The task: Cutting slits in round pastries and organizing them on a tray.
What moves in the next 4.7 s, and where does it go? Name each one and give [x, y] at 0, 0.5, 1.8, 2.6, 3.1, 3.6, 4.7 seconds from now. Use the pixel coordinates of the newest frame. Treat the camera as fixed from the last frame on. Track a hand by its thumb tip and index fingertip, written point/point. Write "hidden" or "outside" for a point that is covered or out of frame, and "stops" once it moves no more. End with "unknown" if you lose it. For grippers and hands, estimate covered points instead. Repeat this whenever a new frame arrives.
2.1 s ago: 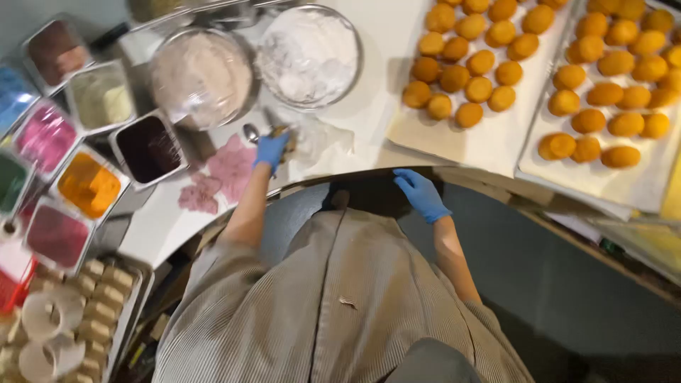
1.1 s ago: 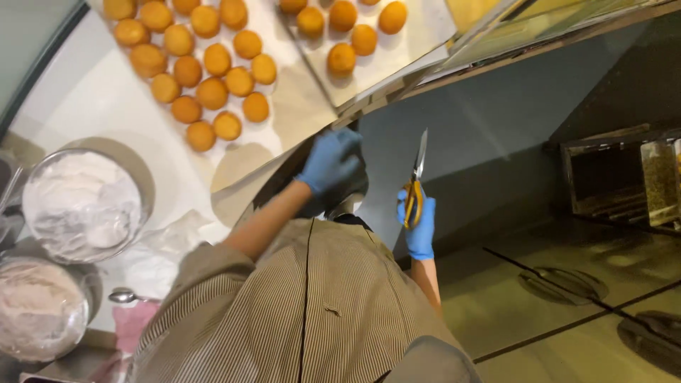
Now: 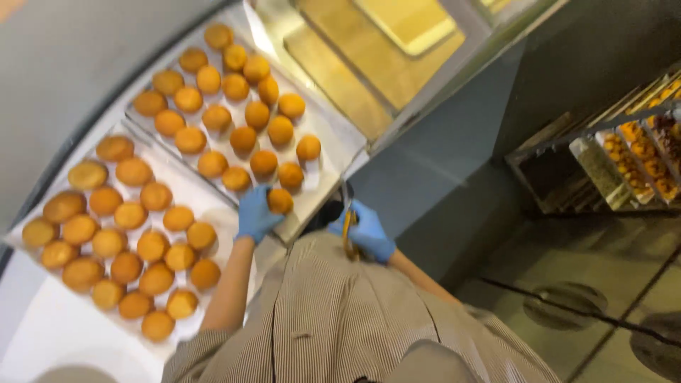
yellow-handled scissors: [348, 218] [350, 222] [294, 229] [295, 225] [327, 214] [324, 233] [307, 220]
round golden pastry: [280, 201] [261, 185] [200, 182] [233, 190] [238, 208] [244, 230] [244, 230]
round golden pastry: [291, 176] [291, 176] [291, 176] [291, 176] [286, 189] [259, 169] [269, 180]
left hand: [283, 212]/[271, 188] [278, 202]/[251, 171] [249, 189]/[199, 154] [247, 203]/[228, 171] [283, 199]/[279, 175] [277, 184]/[242, 151] [272, 195]/[259, 159]
right hand: [333, 228]/[345, 220] [344, 245]/[346, 232] [292, 252]/[284, 229] [291, 234]/[292, 237] [321, 223]/[319, 230] [318, 247]/[310, 237] [300, 232]/[305, 231]

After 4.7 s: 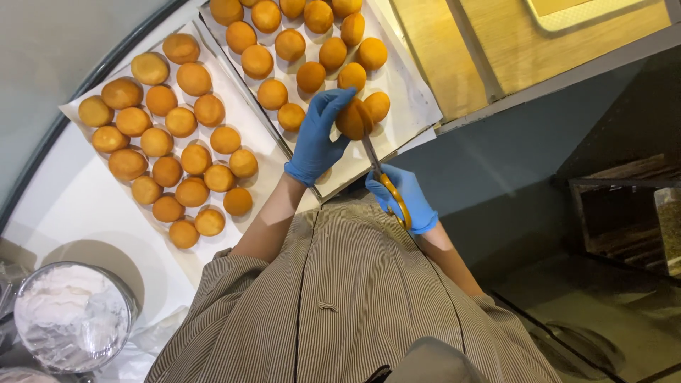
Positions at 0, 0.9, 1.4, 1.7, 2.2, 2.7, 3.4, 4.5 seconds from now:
yellow-handled scissors: [378, 172] [422, 177] [406, 182] [407, 172] [404, 165] [425, 171] [388, 179] [411, 166]
round golden pastry: [354, 118] [349, 151] stops
round golden pastry: [377, 106] [377, 106] [394, 98] [400, 115] [390, 119] [380, 140] stops
round golden pastry: [324, 108] [324, 108] [324, 108] [324, 108] [324, 108] [324, 108] [353, 89] [388, 98]
left hand: [351, 135]/[354, 92] [367, 131]/[378, 102] [397, 122]/[390, 81] [398, 141]/[397, 99] [384, 139]/[378, 88] [364, 123]/[354, 111] [369, 119]/[348, 63] [371, 93]/[390, 72]
right hand: [368, 182]/[372, 183] [407, 180]/[412, 186] [396, 188]/[389, 177] [395, 179]/[388, 164] [394, 166]/[388, 172] [410, 172]/[410, 180] [377, 190]/[369, 169] [400, 169]/[396, 176]

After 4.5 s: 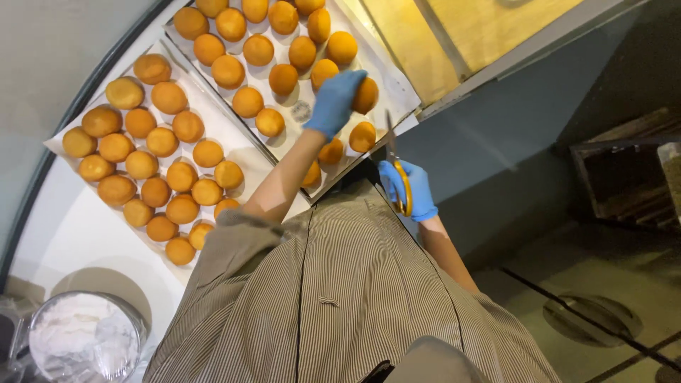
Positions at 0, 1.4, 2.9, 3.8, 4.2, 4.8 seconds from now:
yellow-handled scissors: [395, 161] [350, 171] [384, 160] [369, 160] [360, 153] [403, 166]
round golden pastry: [364, 95] [388, 111] stops
round golden pastry: [270, 122] [291, 98] [276, 152] stops
round golden pastry: [325, 73] [325, 73] [338, 78] [331, 118] [322, 110] [305, 124]
round golden pastry: [342, 48] [342, 48] [342, 48] [342, 48] [342, 48] [358, 41]
left hand: [348, 91]/[364, 69] [318, 121]/[281, 79] [335, 76]/[344, 60] [354, 138]/[338, 102] [333, 125]/[322, 77] [357, 53]/[353, 35]
right hand: [383, 165]/[381, 172] [339, 183]/[331, 169] [376, 166]/[374, 176] [356, 165]/[351, 156] [348, 160]/[350, 166] [391, 170]/[394, 181]

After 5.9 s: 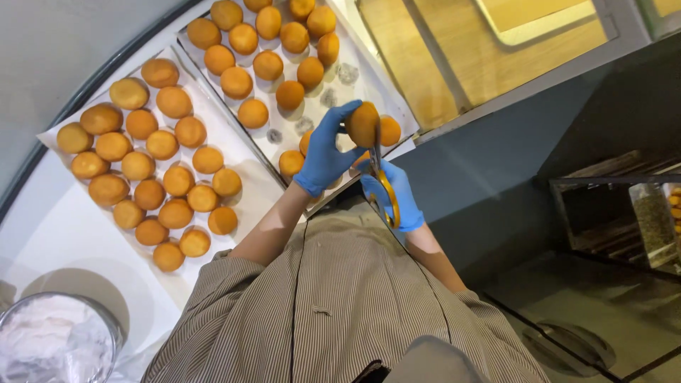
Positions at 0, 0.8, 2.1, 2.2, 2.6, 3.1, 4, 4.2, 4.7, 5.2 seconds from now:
yellow-handled scissors: [379, 172] [376, 167] [366, 176] [367, 172] [366, 170] [402, 162] [372, 171] [372, 168] [366, 165] [402, 164]
round golden pastry: [364, 124] [363, 120] [348, 135] stops
round golden pastry: [253, 113] [253, 113] [337, 114] [349, 125] [346, 123] [369, 112] stops
round golden pastry: [291, 95] [291, 95] [291, 95] [291, 95] [291, 95] [291, 95] [330, 89] [342, 100] [347, 113] [391, 77]
left hand: [369, 149]/[358, 104] [349, 129]/[370, 105] [345, 136]/[329, 94] [355, 149]/[341, 106] [345, 139]/[333, 96] [370, 112]/[376, 91] [343, 114]/[317, 64] [349, 123]/[334, 78] [348, 135]/[339, 90] [377, 81]/[399, 59]
right hand: [363, 178]/[359, 166] [362, 172]/[361, 176] [353, 186]/[345, 168] [352, 180]/[347, 164] [349, 178]/[352, 163] [387, 166]/[390, 173] [360, 182]/[352, 160] [360, 178]/[352, 156] [352, 172]/[354, 163] [391, 165]/[390, 175]

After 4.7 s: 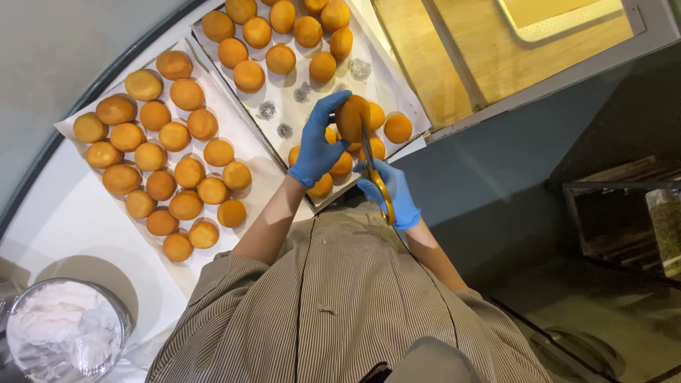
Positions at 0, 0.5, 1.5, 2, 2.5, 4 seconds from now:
yellow-handled scissors: [371, 170] [408, 170] [377, 177] [367, 171] [358, 165] [369, 180]
round golden pastry: [353, 118] [400, 81] [394, 100] stops
round golden pastry: [322, 67] [322, 67] [330, 99] [347, 127] [323, 115] [285, 140]
round golden pastry: [249, 76] [249, 76] [249, 76] [249, 76] [249, 76] [332, 113]
left hand: [353, 139]/[346, 95] [384, 84]/[408, 63] [349, 125]/[318, 80] [359, 153]/[338, 111] [310, 127]/[315, 87] [348, 135]/[322, 87]
right hand: [357, 178]/[359, 168] [396, 171]/[394, 181] [364, 191]/[357, 169] [352, 178]/[351, 167] [346, 170]/[349, 176] [356, 194]/[349, 170]

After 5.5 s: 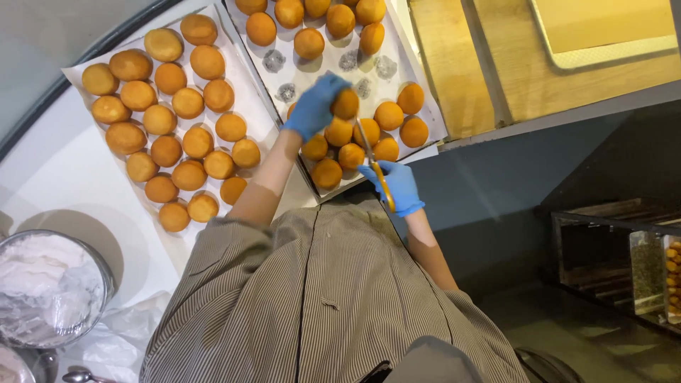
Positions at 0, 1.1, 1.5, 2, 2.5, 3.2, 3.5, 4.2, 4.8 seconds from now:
yellow-handled scissors: [373, 163] [396, 174] [393, 171] [386, 168] [405, 167] [420, 181] [400, 176] [396, 166] [404, 163]
round golden pastry: [344, 103] [322, 104] stops
round golden pastry: [309, 44] [364, 81] [380, 120] [370, 123] [353, 90] [346, 93] [346, 93] [346, 93] hidden
round golden pastry: [371, 37] [371, 37] [371, 37] [371, 37] [371, 37] [371, 40] [400, 83] [396, 120] [395, 93]
left hand: [327, 105]/[348, 87] [374, 115]/[360, 51] [386, 152]/[385, 94] [366, 144]/[378, 94] [346, 82]/[367, 58] [368, 64]/[361, 29] [395, 115]/[381, 63] [393, 143]/[384, 98] [378, 103]/[390, 60]
right hand: [360, 168]/[365, 175] [383, 184]/[376, 161] [379, 181]/[373, 160] [375, 174]/[365, 166] [395, 172]/[393, 183] [411, 181]/[403, 178] [390, 188]/[383, 163] [380, 171]/[379, 158] [392, 164]/[388, 165]

